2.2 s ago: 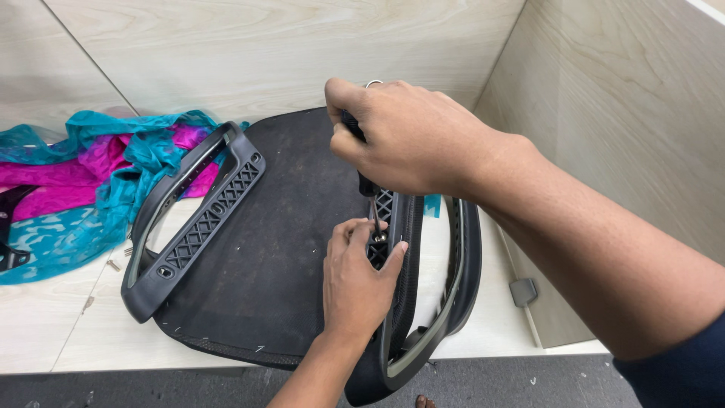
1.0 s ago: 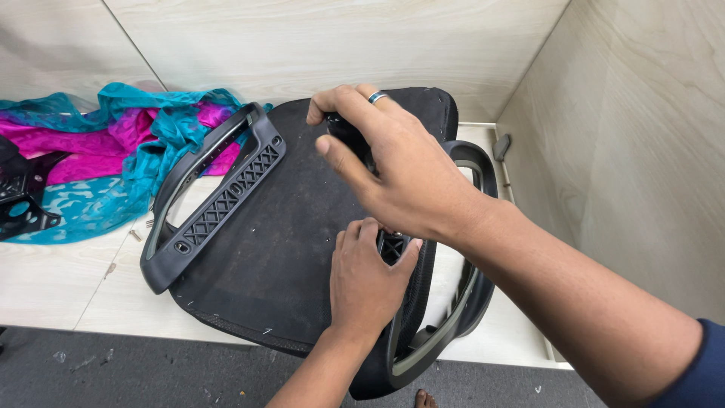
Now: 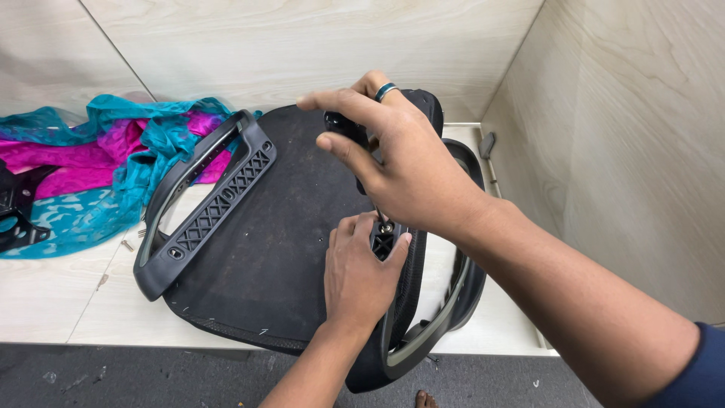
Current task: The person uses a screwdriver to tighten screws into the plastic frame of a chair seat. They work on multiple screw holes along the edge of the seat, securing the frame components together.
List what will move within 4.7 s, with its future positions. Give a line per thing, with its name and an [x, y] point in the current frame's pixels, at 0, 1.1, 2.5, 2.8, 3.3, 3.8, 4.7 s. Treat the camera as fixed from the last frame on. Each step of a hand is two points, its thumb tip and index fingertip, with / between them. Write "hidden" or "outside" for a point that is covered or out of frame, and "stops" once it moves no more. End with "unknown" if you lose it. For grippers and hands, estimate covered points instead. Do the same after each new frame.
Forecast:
black-handled screwdriver: [358, 161] [363, 151] [358, 153] [373, 152] [450, 135] [446, 194] hidden
left hand: [409, 240]/[378, 215] [403, 240]/[374, 225] [402, 240]/[371, 227] [402, 241]/[371, 225] [401, 237]/[373, 228] [381, 236]/[380, 223] [383, 220]/[373, 241]
right hand: [323, 147]/[305, 106] [332, 141]/[329, 98] [334, 145]/[323, 81] [356, 132]/[353, 59] [459, 88]/[493, 38] [445, 143]/[460, 124] [388, 189]/[417, 151]

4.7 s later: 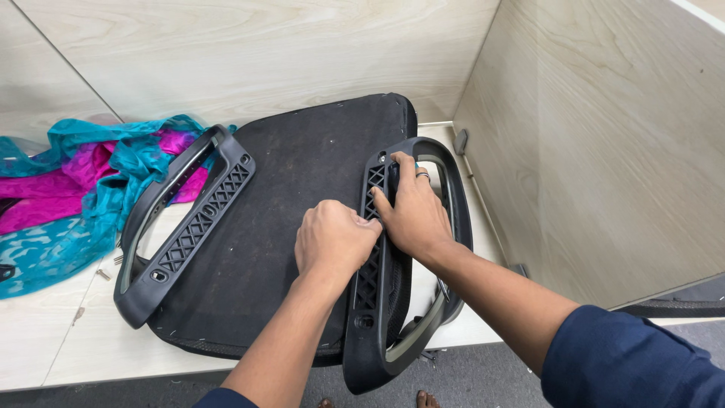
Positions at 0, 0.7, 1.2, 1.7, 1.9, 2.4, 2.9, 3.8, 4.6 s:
silver screw: hidden hidden hidden hidden hidden [374, 227] hidden hidden [256, 233]
left hand: [371, 222]/[363, 243] [380, 217]/[358, 233] [377, 213]/[359, 229] [378, 212]/[366, 218] [376, 216]/[365, 227] [375, 228]/[366, 229] [370, 219]/[359, 238] [365, 200]/[355, 220] [247, 232]/[253, 234]
right hand: [375, 192]/[399, 154] [378, 190]/[395, 157] [379, 188]/[395, 156] [379, 188]/[395, 155] [381, 190]/[396, 157] [382, 190]/[396, 158] [383, 191]/[398, 157] [373, 189]/[389, 156] [287, 219]/[312, 200]

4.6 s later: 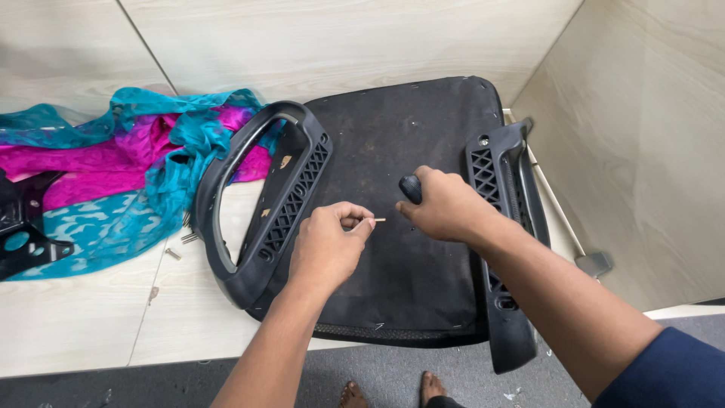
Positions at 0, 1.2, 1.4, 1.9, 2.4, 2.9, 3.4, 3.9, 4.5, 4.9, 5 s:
black-handled screwdriver: [415, 193] [380, 217] [371, 219] [323, 211] [271, 211] [262, 219] [257, 222] [255, 223] [259, 221] [269, 221] [274, 219]
silver screw: [377, 220] [326, 195] [318, 199] [260, 188] [216, 195] [153, 242] [176, 243] [189, 237] hidden hidden hidden
left hand: [372, 219]/[371, 221] [328, 194]/[325, 189] [318, 197]/[317, 193] [260, 190]/[259, 181] [213, 198]/[213, 190] [169, 236]/[164, 227] [187, 249]/[176, 241] [191, 247]/[186, 238] [190, 253]/[187, 233] [194, 236]/[190, 219] [188, 232]/[187, 215]
right hand: [401, 206]/[418, 188] [333, 201]/[345, 213] [325, 201]/[337, 214] [273, 187]/[287, 203] [215, 191]/[230, 204] [209, 204]/[227, 216] [207, 205]/[226, 218] [203, 205]/[221, 216] [207, 199]/[226, 213] [218, 191]/[240, 205] [222, 190]/[244, 205]

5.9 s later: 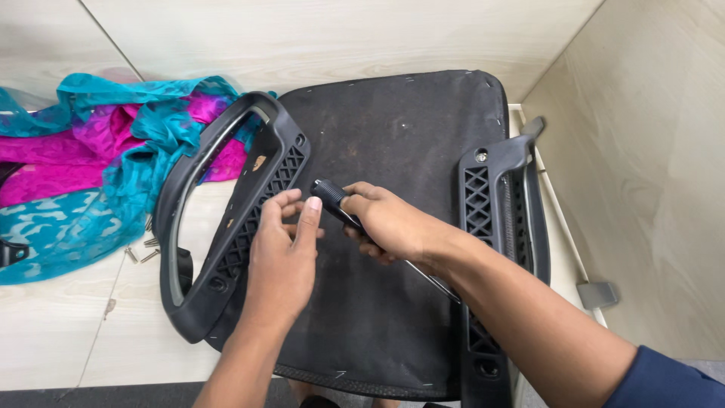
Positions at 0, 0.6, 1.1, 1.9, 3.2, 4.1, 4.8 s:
black-handled screwdriver: [374, 236] [361, 222] [358, 216] [381, 149] [436, 96] [466, 72] [471, 74]
left hand: [314, 200]/[301, 195] [342, 200]/[337, 204] [333, 196]/[302, 172] [360, 127]/[313, 105] [426, 73]/[380, 25] [458, 33]/outside [472, 11]/outside
right hand: [338, 201]/[335, 202] [365, 218]/[356, 212] [444, 178]/[483, 153] [463, 193]/[470, 205] [470, 182]/[469, 202] stops

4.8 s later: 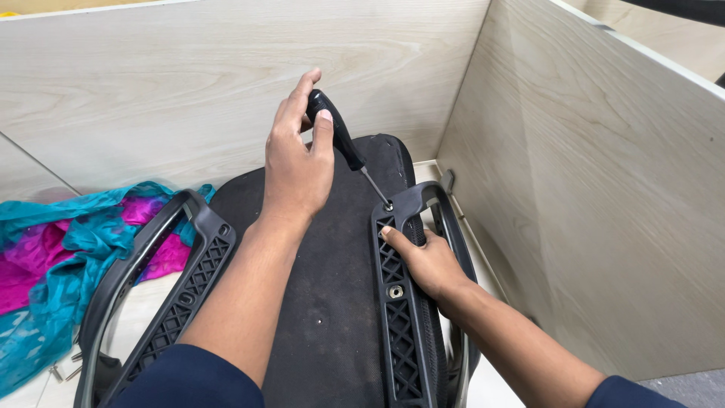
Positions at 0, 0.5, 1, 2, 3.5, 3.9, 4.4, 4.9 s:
black-handled screwdriver: [348, 151] [342, 156] [343, 153] [350, 147] [384, 205] [420, 199] [442, 191] [433, 208]
black chair seat with armrests: [298, 295] [298, 295] [298, 295] [298, 295] [298, 295] [298, 295] [289, 297] [283, 300]
left hand: [334, 105]/[320, 63] [311, 116]/[310, 80] [336, 118]/[324, 86] [349, 113]/[341, 85] [371, 171]/[354, 170] [383, 203]/[400, 220] [442, 251]/[463, 274] [410, 273]/[433, 283]
right hand: [388, 234]/[396, 250] [388, 236]/[396, 252] [387, 231]/[399, 247] [389, 230]/[399, 248] [393, 221]/[386, 180] [409, 211]/[416, 214] [423, 199]/[429, 188] [416, 221]/[408, 181]

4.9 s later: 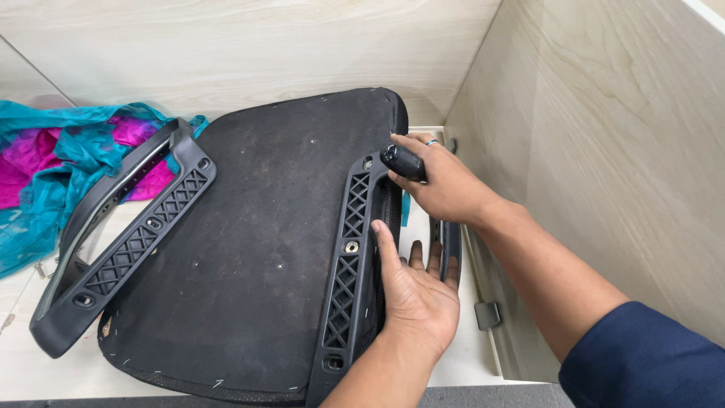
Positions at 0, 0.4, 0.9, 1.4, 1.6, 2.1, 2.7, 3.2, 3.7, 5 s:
black-handled screwdriver: [412, 168] [406, 172] [406, 176] [407, 187] [409, 200] [405, 243] [389, 309] [379, 334] [378, 372] [397, 346]
black chair seat with armrests: [258, 240] [260, 239] [260, 241] [264, 254] [266, 263] [268, 282] [259, 311] [254, 321] [259, 324] [240, 334]
left hand: [372, 228]/[405, 246] [366, 232]/[405, 248] [381, 234]/[393, 268] [369, 249]/[387, 282] [362, 262]/[382, 288] [315, 290]/[355, 304] [302, 342]/[340, 349] [289, 357]/[328, 361] [294, 370]/[324, 378] [293, 386]/[302, 391]
right hand: [392, 178]/[392, 135] [403, 186]/[392, 140] [404, 187]/[398, 152] [401, 206]/[403, 172] [403, 221]/[403, 183] [401, 263]/[405, 222] [392, 337]/[413, 293] [383, 366]/[404, 315] [380, 402]/[384, 323] [383, 337]/[393, 295]

